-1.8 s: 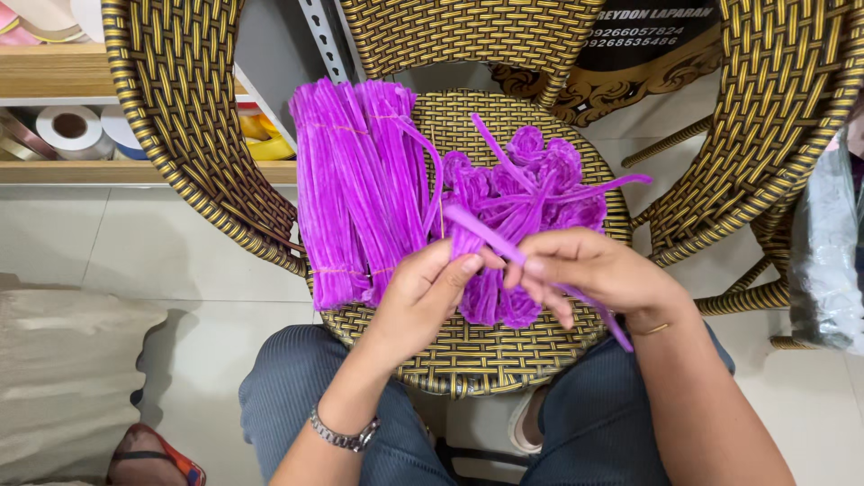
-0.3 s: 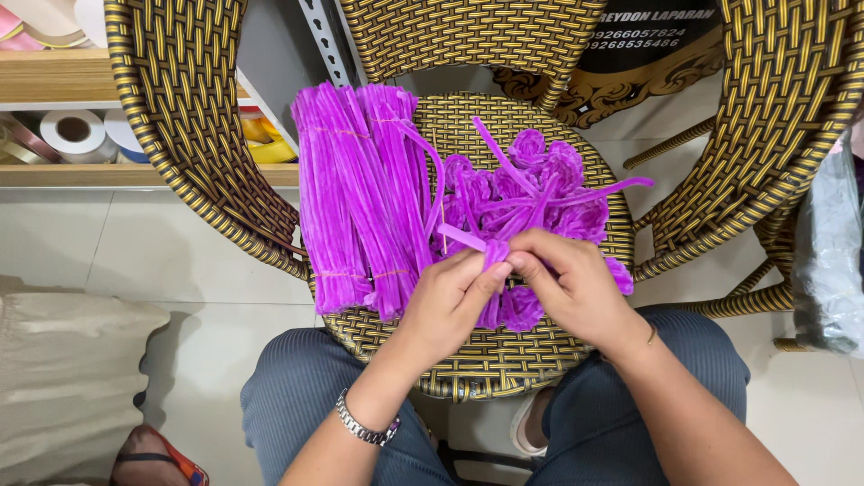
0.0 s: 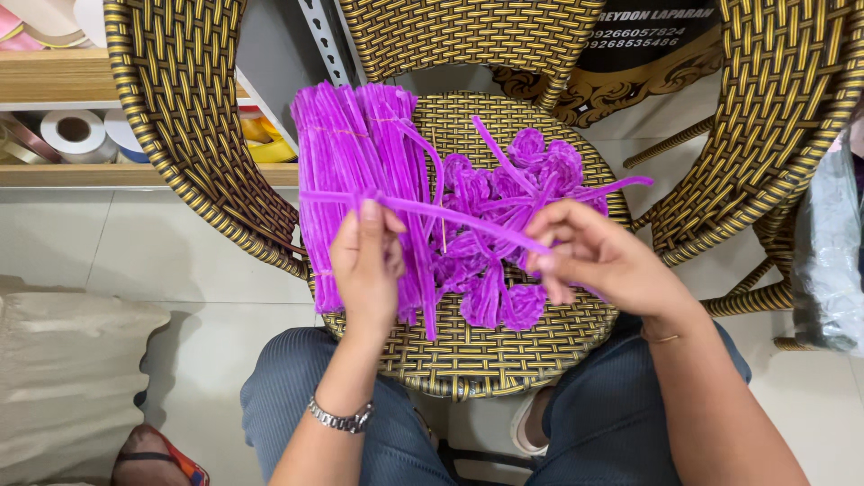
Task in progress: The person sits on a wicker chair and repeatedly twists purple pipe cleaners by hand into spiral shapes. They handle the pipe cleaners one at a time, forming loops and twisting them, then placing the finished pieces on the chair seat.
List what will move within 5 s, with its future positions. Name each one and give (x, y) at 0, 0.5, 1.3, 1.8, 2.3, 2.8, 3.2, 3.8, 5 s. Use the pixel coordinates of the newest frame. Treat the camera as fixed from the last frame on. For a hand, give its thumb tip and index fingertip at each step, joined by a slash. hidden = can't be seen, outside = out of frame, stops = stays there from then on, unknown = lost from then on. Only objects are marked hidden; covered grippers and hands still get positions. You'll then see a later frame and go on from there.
small tied bunch of purple pipe cleaners: (375, 203) (375, 201) (489, 284) (510, 302) (530, 271) (510, 253) (516, 262) (518, 254) (524, 247)
left hand: (365, 205)/(399, 230) (374, 205)/(403, 229) (478, 311)/(457, 311) (491, 330)/(468, 331) (513, 282)/(499, 324) (505, 263)/(518, 291) (515, 279)/(534, 280) (524, 284)/(526, 265) (526, 296)/(518, 257)
right hand: (542, 262)/(526, 234) (525, 261)/(506, 255) (599, 197)/(585, 159) (528, 259)/(517, 247) (679, 161)/(668, 171) (550, 219)/(508, 209) (519, 235)/(510, 246) (520, 229)/(517, 225) (522, 227)/(527, 222)

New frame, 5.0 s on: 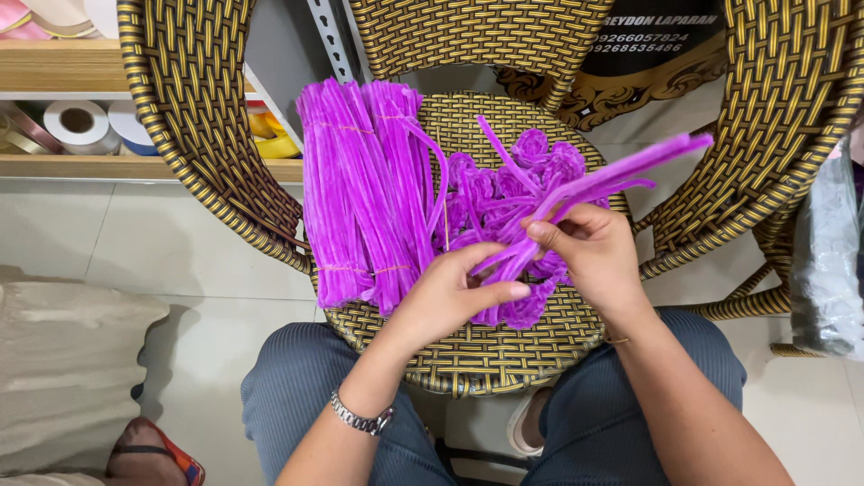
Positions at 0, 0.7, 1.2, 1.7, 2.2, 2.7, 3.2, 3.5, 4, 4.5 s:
small tied bunch of purple pipe cleaners: (527, 246) (514, 265) (515, 275) (530, 272) (551, 233) (547, 237) (543, 285) (539, 250) (531, 259) (532, 247)
left hand: (528, 293)/(521, 255) (524, 280)/(526, 294) (508, 292)/(508, 322) (516, 288)/(514, 316) (492, 241)/(467, 196) (506, 265)/(524, 238) (537, 287)/(547, 308) (495, 241)/(508, 225) (529, 270)/(522, 264) (496, 245)/(495, 220)
right hand: (525, 226)/(530, 221) (491, 284)/(504, 286) (498, 286)/(513, 311) (541, 256)/(536, 285) (565, 196)/(568, 250) (538, 221)/(544, 272) (550, 254)/(558, 301) (557, 223)/(566, 274) (531, 227)/(554, 284) (546, 224)/(560, 277)

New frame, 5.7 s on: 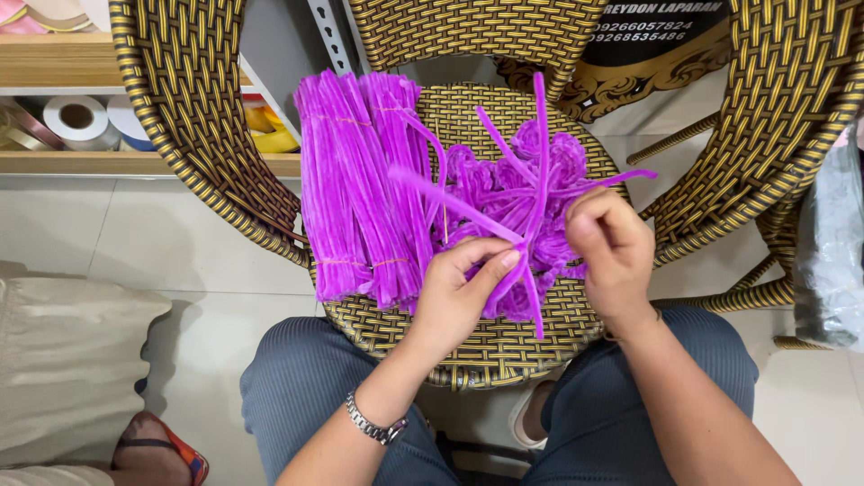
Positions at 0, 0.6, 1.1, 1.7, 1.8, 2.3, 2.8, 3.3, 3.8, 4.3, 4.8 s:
small tied bunch of purple pipe cleaners: (522, 246) (505, 236) (506, 245) (467, 212) (467, 214) (460, 216) (464, 220) (481, 227) (472, 221) (467, 209) (463, 219)
left hand: (518, 254)/(522, 250) (500, 243)/(501, 231) (497, 254)/(502, 236) (466, 224)/(458, 199) (464, 228)/(454, 203) (464, 223)/(450, 201) (476, 238)/(455, 200) (480, 250)/(477, 206) (479, 248)/(467, 196) (486, 248)/(481, 220) (497, 244)/(482, 218)
right hand: (576, 211)/(569, 237) (522, 231)/(512, 209) (559, 204)/(556, 201) (487, 282)/(487, 248) (481, 301)/(482, 245) (504, 265)/(493, 250) (494, 260)/(493, 242) (499, 269)/(498, 262) (501, 271)/(494, 252) (514, 243)/(509, 218) (513, 238)/(503, 229)

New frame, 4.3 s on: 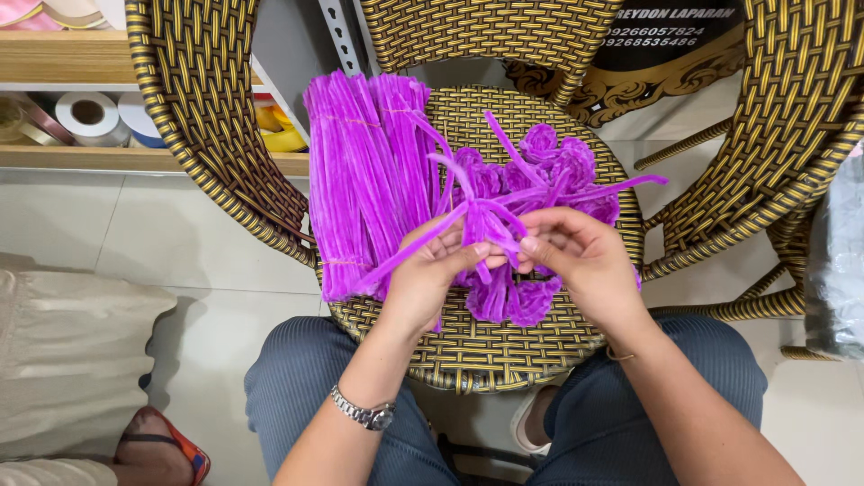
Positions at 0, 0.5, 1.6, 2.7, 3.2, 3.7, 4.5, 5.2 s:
small tied bunch of purple pipe cleaners: (475, 211) (471, 221) (476, 214) (482, 217) (476, 215) (472, 218) (471, 221) (456, 216)
left hand: (493, 250)/(489, 223) (505, 247)/(490, 221) (474, 228)/(479, 210) (493, 236)/(483, 209) (498, 246)/(486, 214) (489, 238)/(490, 223) (482, 222)/(483, 247) (475, 217)/(463, 258)
right hand: (522, 246)/(518, 221) (521, 241)/(512, 232) (512, 267)/(499, 239) (538, 226)/(533, 234) (525, 239)/(532, 269) (517, 244)/(529, 273) (497, 264)/(515, 286) (483, 307)/(508, 294)

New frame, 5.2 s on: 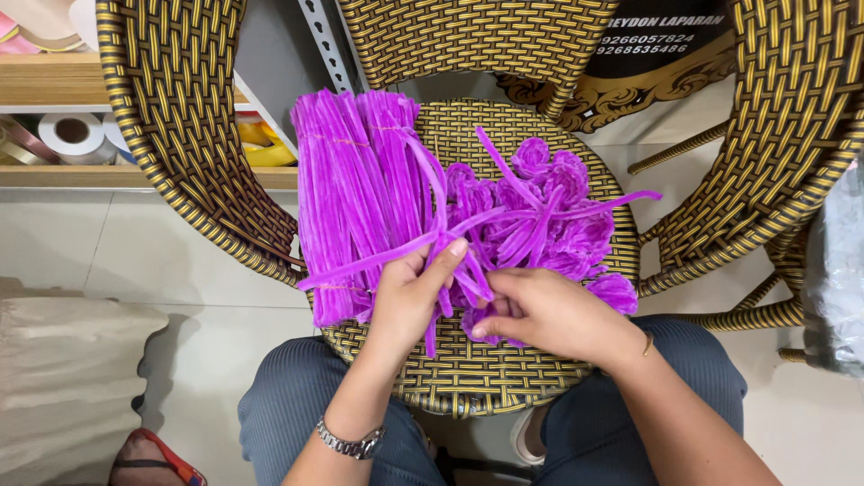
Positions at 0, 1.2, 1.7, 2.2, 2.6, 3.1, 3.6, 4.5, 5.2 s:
small tied bunch of purple pipe cleaners: (447, 239) (463, 239) (481, 247) (450, 232) (450, 233) (474, 244) (460, 242) (445, 215) (439, 215)
left hand: (467, 242)/(456, 282) (462, 234)/(473, 262) (477, 243)/(482, 273) (445, 223)/(459, 254) (446, 222)/(466, 258) (474, 238)/(475, 273) (469, 226)/(472, 270) (456, 216)/(468, 241) (457, 202)/(463, 213)
right hand: (477, 331)/(502, 317) (517, 247)/(490, 274) (496, 255)/(496, 283) (507, 242)/(493, 288) (508, 238)/(513, 278) (495, 249)/(493, 288) (499, 249)/(483, 281) (484, 260)/(485, 251) (483, 264)/(479, 256)

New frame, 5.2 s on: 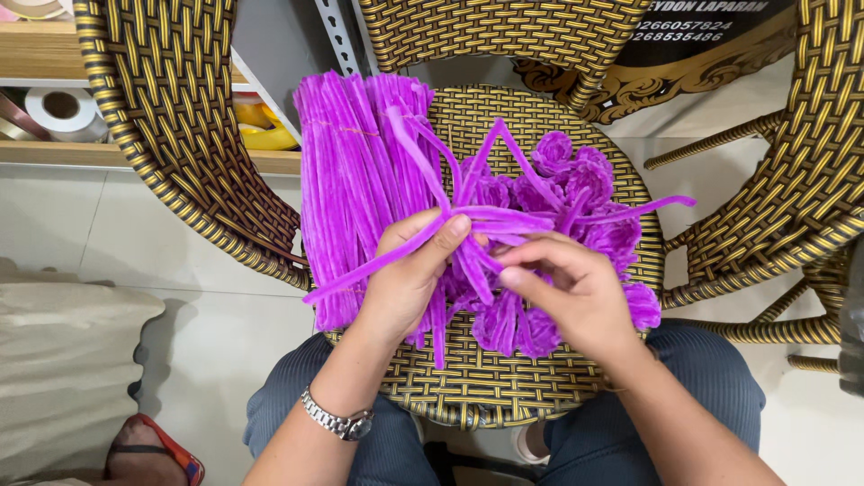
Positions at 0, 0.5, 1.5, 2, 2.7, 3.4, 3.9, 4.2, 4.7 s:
small tied bunch of purple pipe cleaners: (459, 219) (496, 246) (514, 260) (500, 253) (518, 258) (545, 242) (559, 240) (569, 227) (584, 221)
left hand: (480, 207)/(487, 219) (501, 253)/(516, 252) (514, 273)/(517, 276) (505, 261)/(505, 272) (524, 280)/(526, 256) (505, 266)/(511, 255) (486, 235)/(499, 259) (509, 264)/(511, 258) (505, 249)/(513, 274)
right hand: (503, 273)/(499, 264) (539, 246)/(530, 229) (531, 252)/(530, 248) (533, 250)/(517, 227) (521, 263)/(513, 253) (544, 250)/(539, 235) (556, 237)/(554, 229) (579, 226)/(568, 223) (593, 221)/(587, 211)

